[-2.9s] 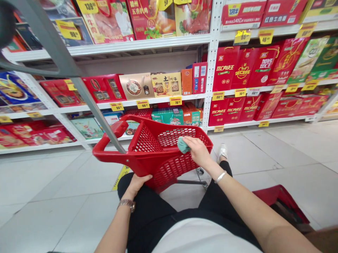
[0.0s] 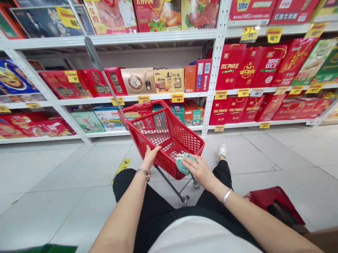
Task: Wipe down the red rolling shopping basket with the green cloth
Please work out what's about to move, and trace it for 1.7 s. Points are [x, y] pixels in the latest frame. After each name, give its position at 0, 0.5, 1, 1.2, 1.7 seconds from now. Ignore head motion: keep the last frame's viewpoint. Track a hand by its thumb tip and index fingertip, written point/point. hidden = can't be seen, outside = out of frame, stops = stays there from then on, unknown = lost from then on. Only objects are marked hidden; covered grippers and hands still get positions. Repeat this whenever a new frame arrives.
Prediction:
red rolling shopping basket: [165, 139] [162, 140] [157, 141] stops
green cloth: [183, 164] [183, 157] [184, 158] [192, 152] [166, 167]
right hand: [189, 166]/[180, 162] [189, 161]/[180, 157] [190, 162]/[181, 158] [200, 155]/[189, 150] [168, 171]/[161, 168]

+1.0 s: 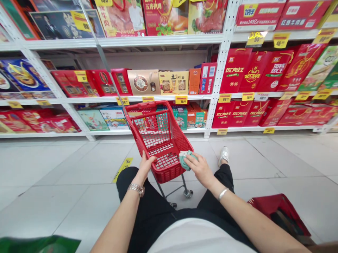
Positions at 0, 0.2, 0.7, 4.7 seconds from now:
red rolling shopping basket: [160, 142] [158, 142] [160, 140] [168, 146]
green cloth: [186, 160] [194, 154] [168, 168] [154, 161]
right hand: [192, 164]/[183, 160] [202, 158]/[192, 152] [170, 173]/[163, 168] [154, 165]/[150, 161]

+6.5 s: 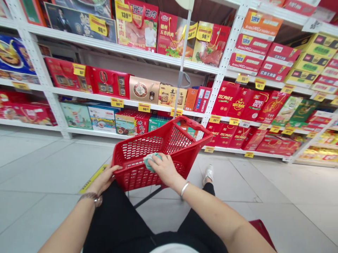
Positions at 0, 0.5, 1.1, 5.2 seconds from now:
red rolling shopping basket: [156, 155] [156, 156] [157, 155] [143, 154]
green cloth: [151, 162] [198, 139] [142, 161] [167, 146]
left hand: [124, 169]/[123, 159] [124, 168]/[124, 158] [125, 168]/[124, 159] [134, 151]/[129, 151]
right hand: [153, 166]/[148, 162] [203, 143]/[197, 138] [147, 164]/[138, 159] [179, 149]/[163, 144]

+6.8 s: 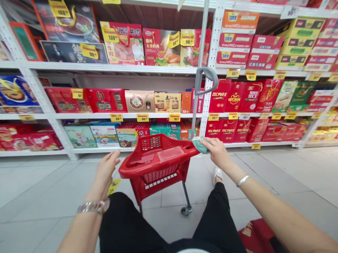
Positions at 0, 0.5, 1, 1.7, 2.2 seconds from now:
red rolling shopping basket: [158, 163] [162, 159] [155, 155] [153, 154] [149, 156]
green cloth: [200, 145] [197, 142] [161, 147] [193, 146] [164, 146]
left hand: [124, 150]/[122, 152] [136, 152]/[135, 148] [133, 144]/[118, 143] [124, 144]/[112, 139] [138, 141]/[120, 146]
right hand: [210, 148]/[197, 142] [206, 143]/[194, 140] [166, 149]/[157, 145] [197, 146]/[189, 142] [171, 147]/[160, 141]

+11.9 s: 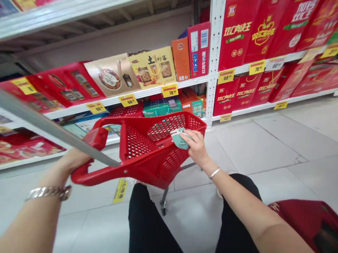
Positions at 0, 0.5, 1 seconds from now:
red rolling shopping basket: [151, 148] [162, 159] [158, 171]
green cloth: [180, 139] [162, 158] [215, 150]
left hand: [101, 153]/[95, 147] [99, 163]/[94, 153] [95, 169]/[78, 152]
right hand: [186, 141]/[176, 135] [175, 158]/[161, 156] [227, 150]/[213, 145]

